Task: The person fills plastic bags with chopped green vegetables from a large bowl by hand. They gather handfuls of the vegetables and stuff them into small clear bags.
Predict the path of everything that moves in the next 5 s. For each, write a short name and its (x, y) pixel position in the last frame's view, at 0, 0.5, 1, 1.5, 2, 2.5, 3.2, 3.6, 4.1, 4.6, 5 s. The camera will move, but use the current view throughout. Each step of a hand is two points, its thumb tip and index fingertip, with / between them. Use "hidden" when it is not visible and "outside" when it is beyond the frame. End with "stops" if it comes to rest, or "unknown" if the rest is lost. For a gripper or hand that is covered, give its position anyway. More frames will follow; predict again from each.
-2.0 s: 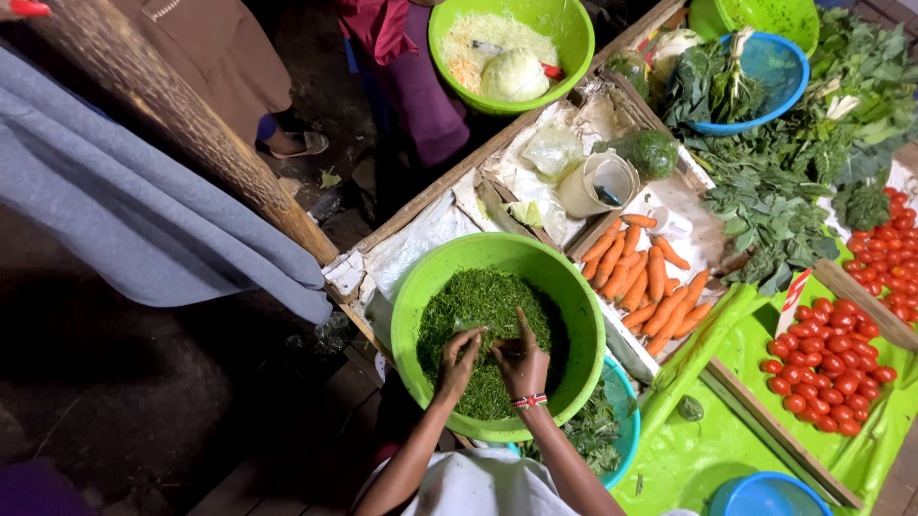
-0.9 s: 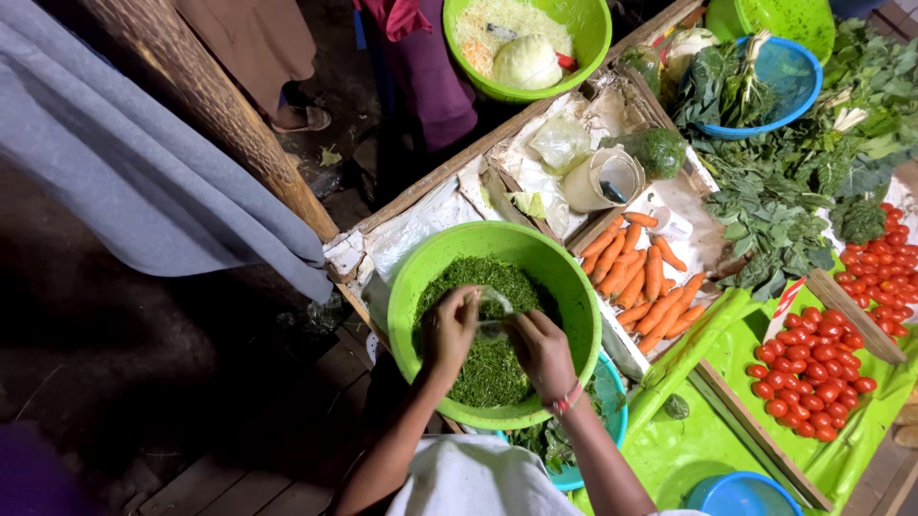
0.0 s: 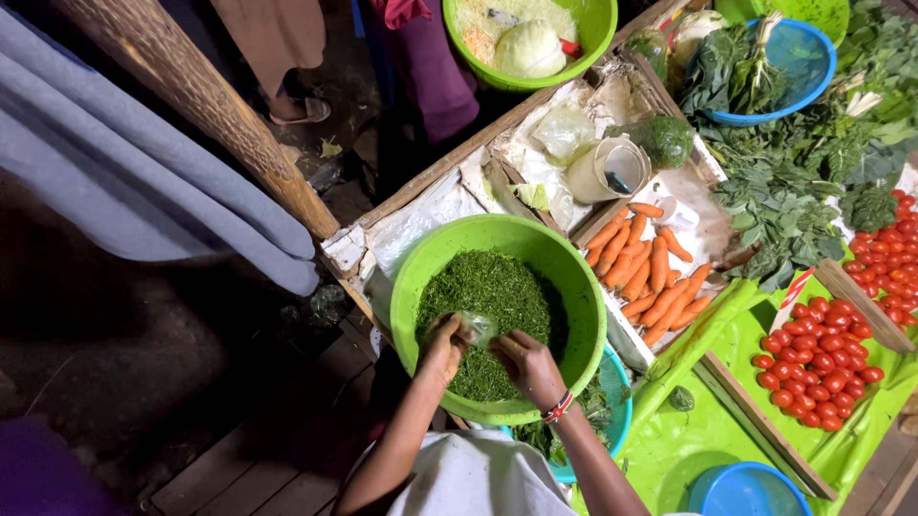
small clear plastic bag: (478, 330) (450, 328) (446, 330) (451, 328) (451, 328) (453, 329) (445, 323) (448, 325) stops
handful of chopped greens: hidden hidden hidden hidden (543, 309) (527, 307) (494, 332) (493, 337) (496, 340) hidden hidden
left hand: (456, 320)/(456, 315) (434, 315)/(438, 313) (430, 311)/(432, 313) (436, 315)/(439, 315) (437, 314)/(439, 316) (438, 314)/(439, 317) (471, 319)/(473, 316) (476, 327)/(477, 320) (485, 328)/(487, 322) (482, 324)/(483, 317) (471, 323)/(473, 313)
right hand: (493, 351)/(492, 344) (491, 327)/(500, 307) (475, 351)/(486, 320) (536, 332)/(546, 305) (525, 318)/(539, 305) (517, 313)/(518, 296) (508, 348)/(505, 323) (500, 349)/(502, 326) (491, 344)/(497, 330) (486, 347)/(510, 310) (513, 335)/(506, 315)

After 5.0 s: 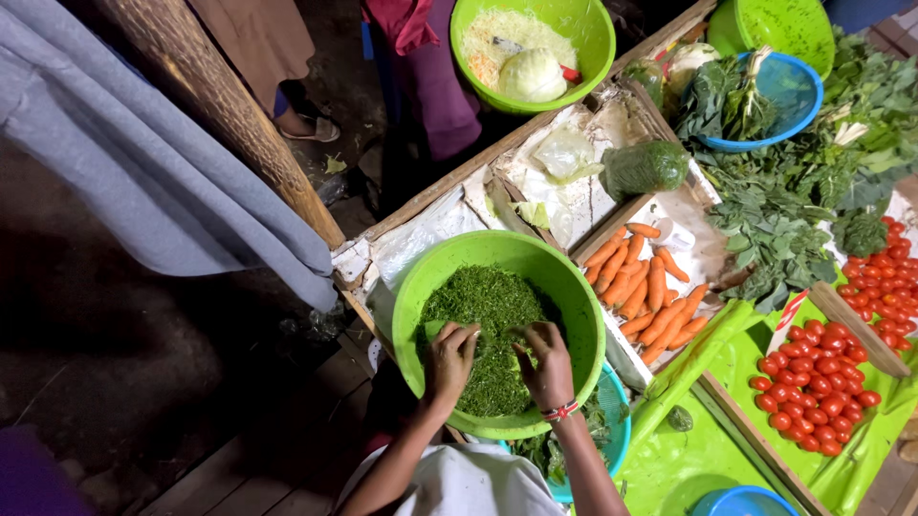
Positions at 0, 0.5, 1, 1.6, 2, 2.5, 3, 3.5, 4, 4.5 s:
small clear plastic bag: (456, 335) (482, 334) (493, 333) (497, 343) (491, 341) (494, 332) (490, 336) (497, 349) (536, 326) (506, 349)
left hand: (474, 335)/(476, 325) (465, 325)/(467, 313) (473, 317)/(475, 310) (480, 329)/(479, 323) (477, 330)/(478, 325) (484, 318)/(481, 318) (479, 321)/(476, 321) (491, 320)/(496, 304) (505, 348)/(498, 340) (510, 335)/(502, 342)
right hand: (515, 347)/(509, 326) (506, 347)/(502, 335) (529, 341)/(529, 331) (532, 348)/(532, 326) (506, 316)/(506, 304) (542, 363)/(540, 365) (508, 341)/(508, 333) (521, 350)/(519, 339) (544, 341)/(548, 332) (524, 358)/(526, 351)

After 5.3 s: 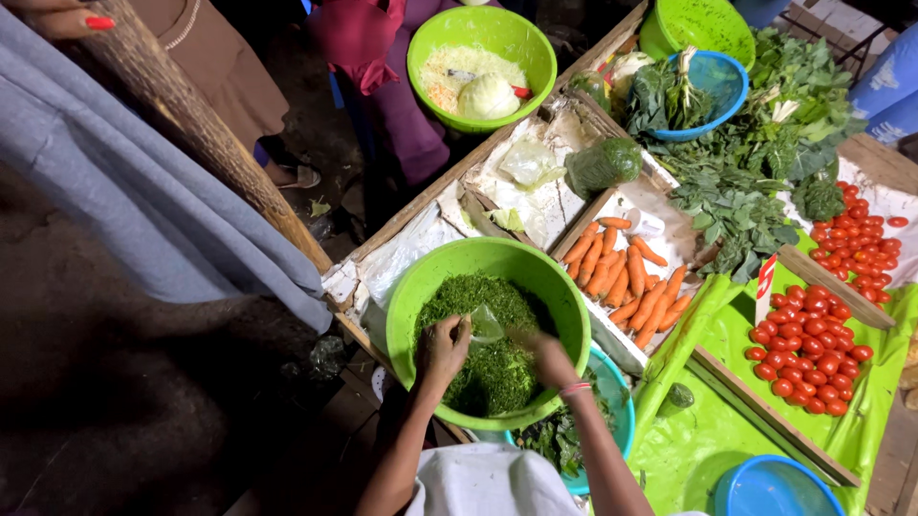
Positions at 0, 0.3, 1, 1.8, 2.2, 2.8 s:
small clear plastic bag: (485, 325) (482, 332) (492, 325) (483, 340) (485, 340) (484, 348)
left hand: (467, 322)/(465, 334) (464, 322)/(463, 332) (468, 326)/(467, 339) (466, 341)/(464, 346) (472, 358)/(461, 365) (467, 325)/(470, 330)
right hand: (538, 357)/(513, 331) (520, 323)/(521, 302) (544, 328)/(536, 325) (479, 336)/(481, 315) (494, 320)/(498, 317) (510, 323)/(507, 320)

